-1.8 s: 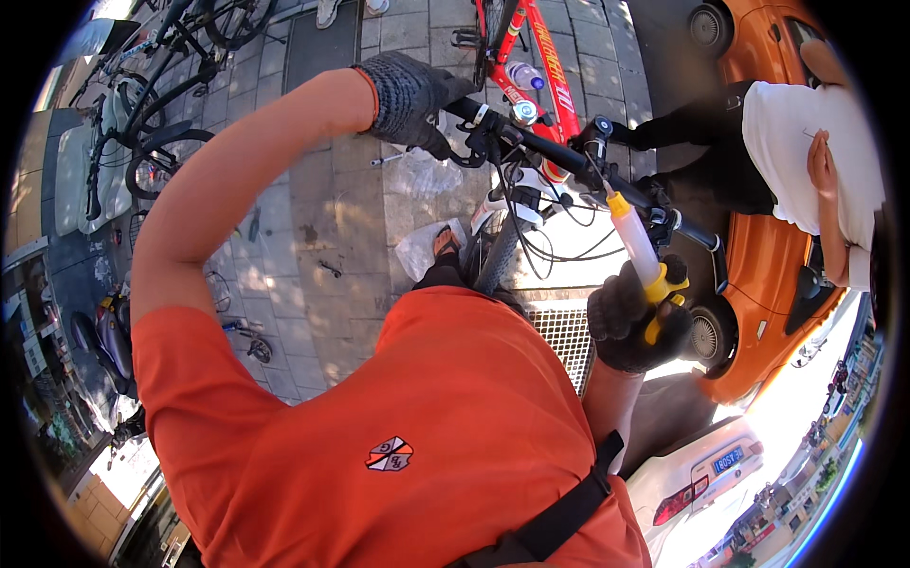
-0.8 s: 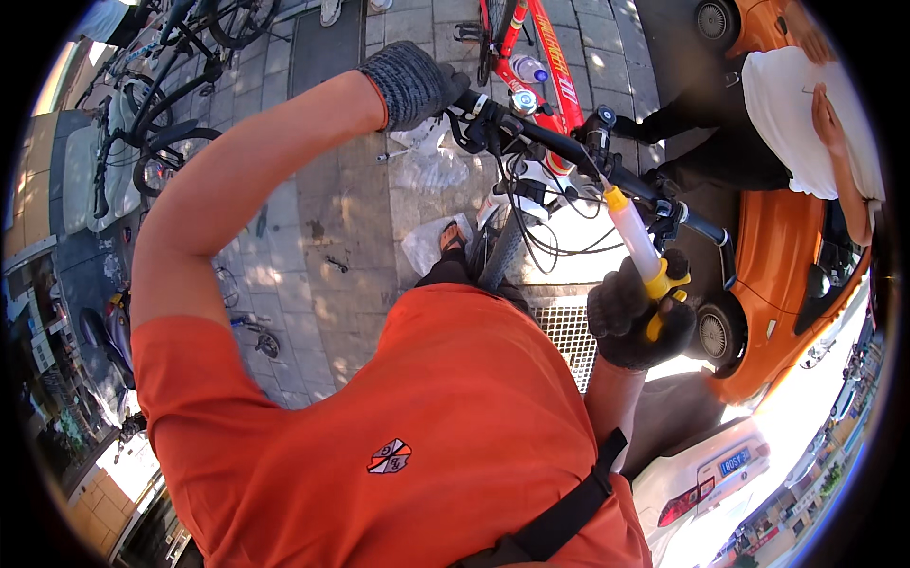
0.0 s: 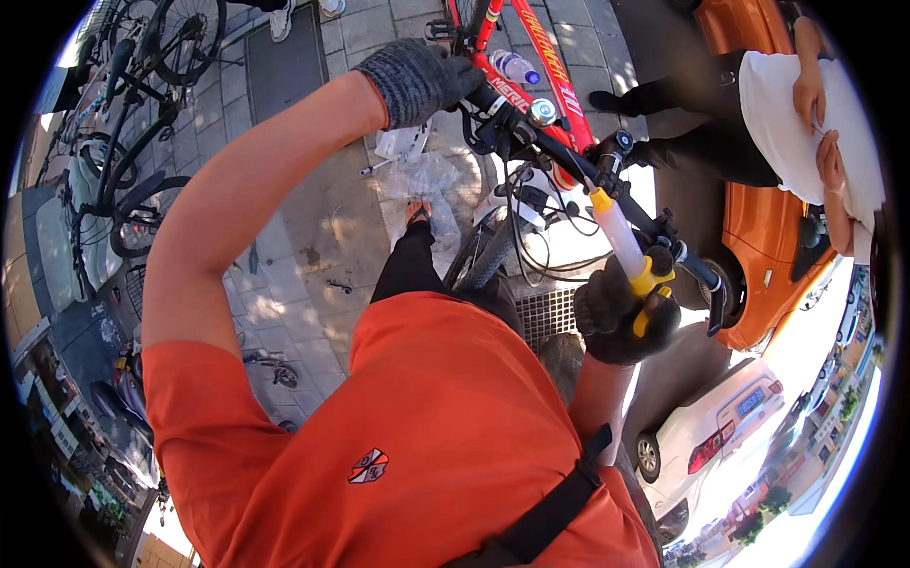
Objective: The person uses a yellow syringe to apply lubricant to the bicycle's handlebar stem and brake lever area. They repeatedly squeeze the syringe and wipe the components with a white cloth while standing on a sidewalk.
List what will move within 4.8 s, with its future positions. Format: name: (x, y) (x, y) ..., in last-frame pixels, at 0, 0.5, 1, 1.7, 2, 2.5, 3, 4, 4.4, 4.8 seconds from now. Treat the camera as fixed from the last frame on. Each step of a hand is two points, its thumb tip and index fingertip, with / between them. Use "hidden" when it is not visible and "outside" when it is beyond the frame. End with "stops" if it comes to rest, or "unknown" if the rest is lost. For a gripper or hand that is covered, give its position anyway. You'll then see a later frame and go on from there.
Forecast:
yellow syringe: (623, 244) (648, 233) (641, 229) (634, 220) (635, 224) (619, 220) (620, 216) (554, 155) (544, 146) (541, 143)
red mountain bicycle: (563, 145) (564, 134) (567, 141) (566, 144) (561, 140) (563, 142) (563, 142) (554, 129) stops
left hand: (439, 99)/(471, 72) (455, 82)/(498, 50) (455, 85)/(488, 65) (448, 88)/(472, 67) (459, 80)/(488, 40) (456, 82)/(483, 60) (447, 94)/(478, 67) (453, 88)/(481, 73) (456, 84)/(484, 72) (458, 81)/(484, 70)
right hand: (660, 302)/(660, 262) (674, 303)/(680, 248) (671, 295)/(672, 232) (673, 284)/(664, 220) (672, 292)/(666, 228) (662, 293)/(657, 230) (665, 288)/(661, 238) (605, 193)/(585, 159) (604, 164)/(577, 142) (598, 155)/(571, 136)

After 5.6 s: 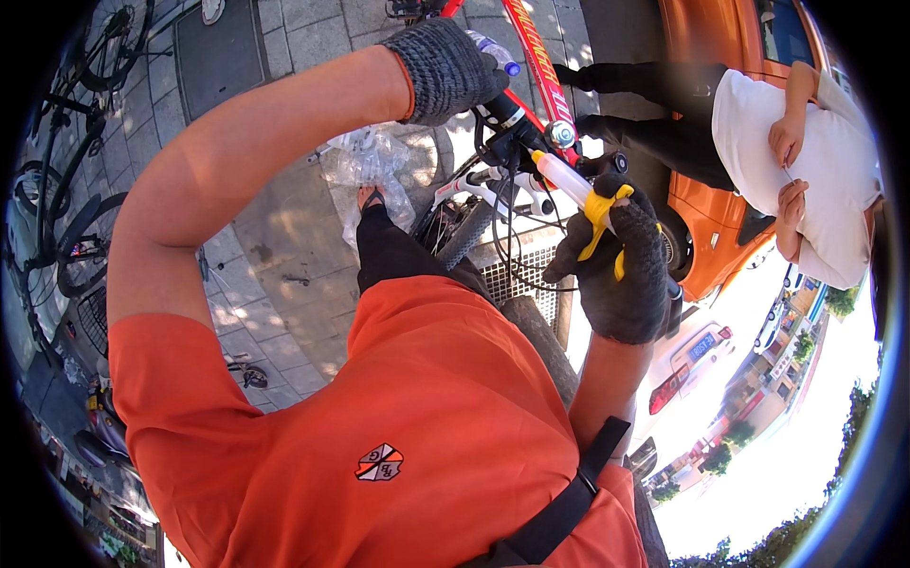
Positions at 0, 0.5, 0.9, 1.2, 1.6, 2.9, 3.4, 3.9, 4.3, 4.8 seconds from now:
yellow syringe: (570, 185) (571, 186) (571, 187) (573, 190) (593, 218) (621, 206) (622, 204) (660, 210) (704, 220) (713, 211)
left hand: (458, 88)/(486, 77) (454, 88)/(484, 75) (453, 88)/(482, 76) (451, 90)/(482, 76) (441, 98)/(479, 77) (433, 102)/(473, 75) (439, 105)/(472, 74) (439, 104)/(469, 75) (446, 104)/(469, 76) (445, 120)/(463, 79)
right hand: (629, 205)/(595, 183) (627, 209)/(600, 183) (626, 212)/(599, 187) (629, 215)/(601, 189) (652, 268)/(626, 233) (645, 264)/(613, 218) (629, 262)/(614, 260) (663, 270)/(652, 241) (695, 253)/(713, 241) (702, 236)/(717, 227)

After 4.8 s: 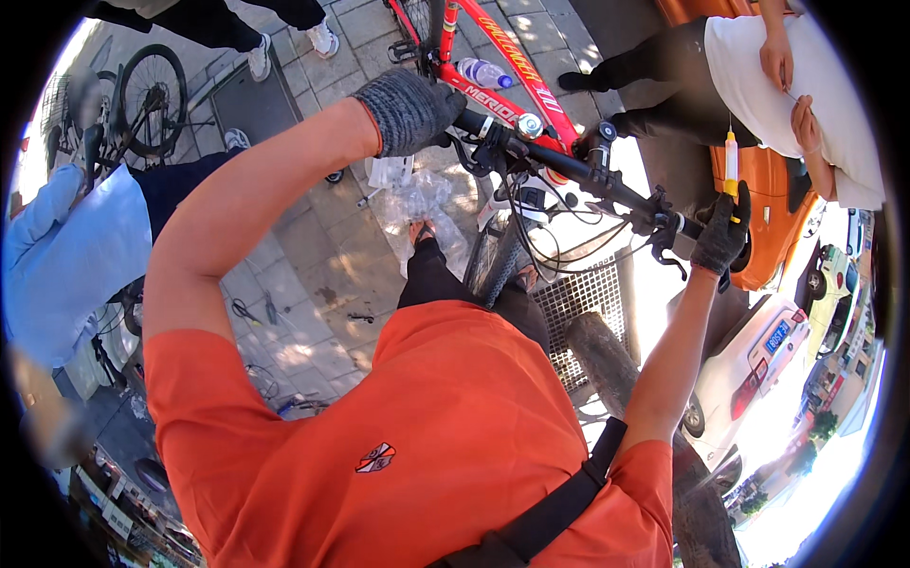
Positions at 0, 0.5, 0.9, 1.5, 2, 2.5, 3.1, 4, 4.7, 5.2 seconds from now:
yellow syringe: (731, 166) (714, 120) (697, 97) (719, 129) (724, 174) stops
left hand: (438, 141)/(446, 102) (430, 167)/(441, 114) (438, 170)/(432, 136) (440, 149)/(454, 111) (449, 112)/(474, 89) (443, 109)/(477, 75) (439, 105)/(461, 79) (428, 114)/(464, 70) (436, 107)/(462, 69) (441, 105)/(459, 67)
right hand: (727, 196)/(741, 183) (717, 148)/(722, 133) (702, 123)/(707, 104) (722, 159)/(729, 144) (721, 207)/(732, 195) (721, 210)/(734, 198) (717, 213)/(725, 202) stops

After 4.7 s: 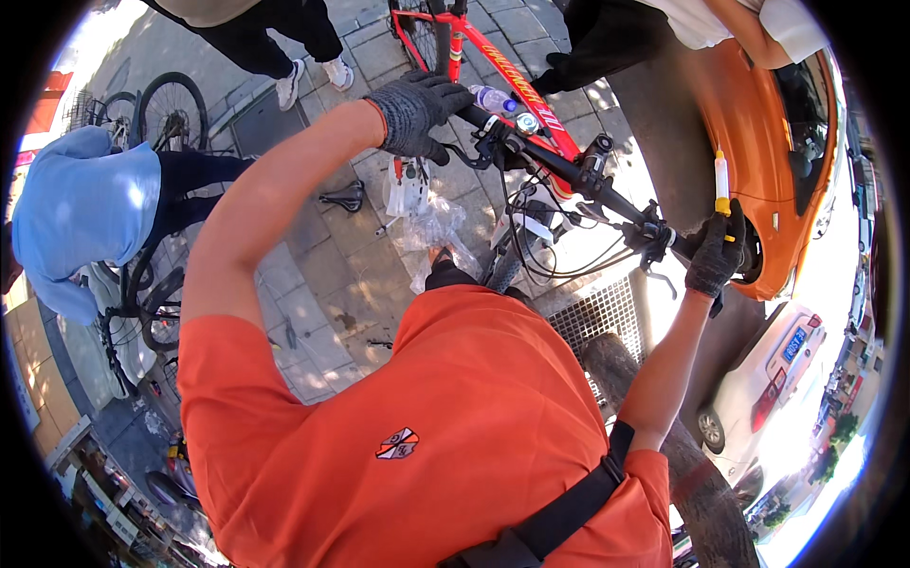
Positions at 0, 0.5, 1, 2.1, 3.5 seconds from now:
yellow syringe: (721, 183) (722, 181) (721, 180) (734, 172) (719, 142)
red mountain bicycle: (552, 151) (551, 149) (552, 149) (509, 123) (535, 169)
left hand: (446, 131)/(468, 94) (450, 129)/(465, 92) (455, 127)/(468, 98) (475, 116)/(480, 107) (453, 186)/(451, 166)
right hand: (718, 215)/(729, 202) (719, 214)/(729, 201) (721, 214)/(731, 202) (736, 195)/(742, 185) (727, 179)/(718, 175)

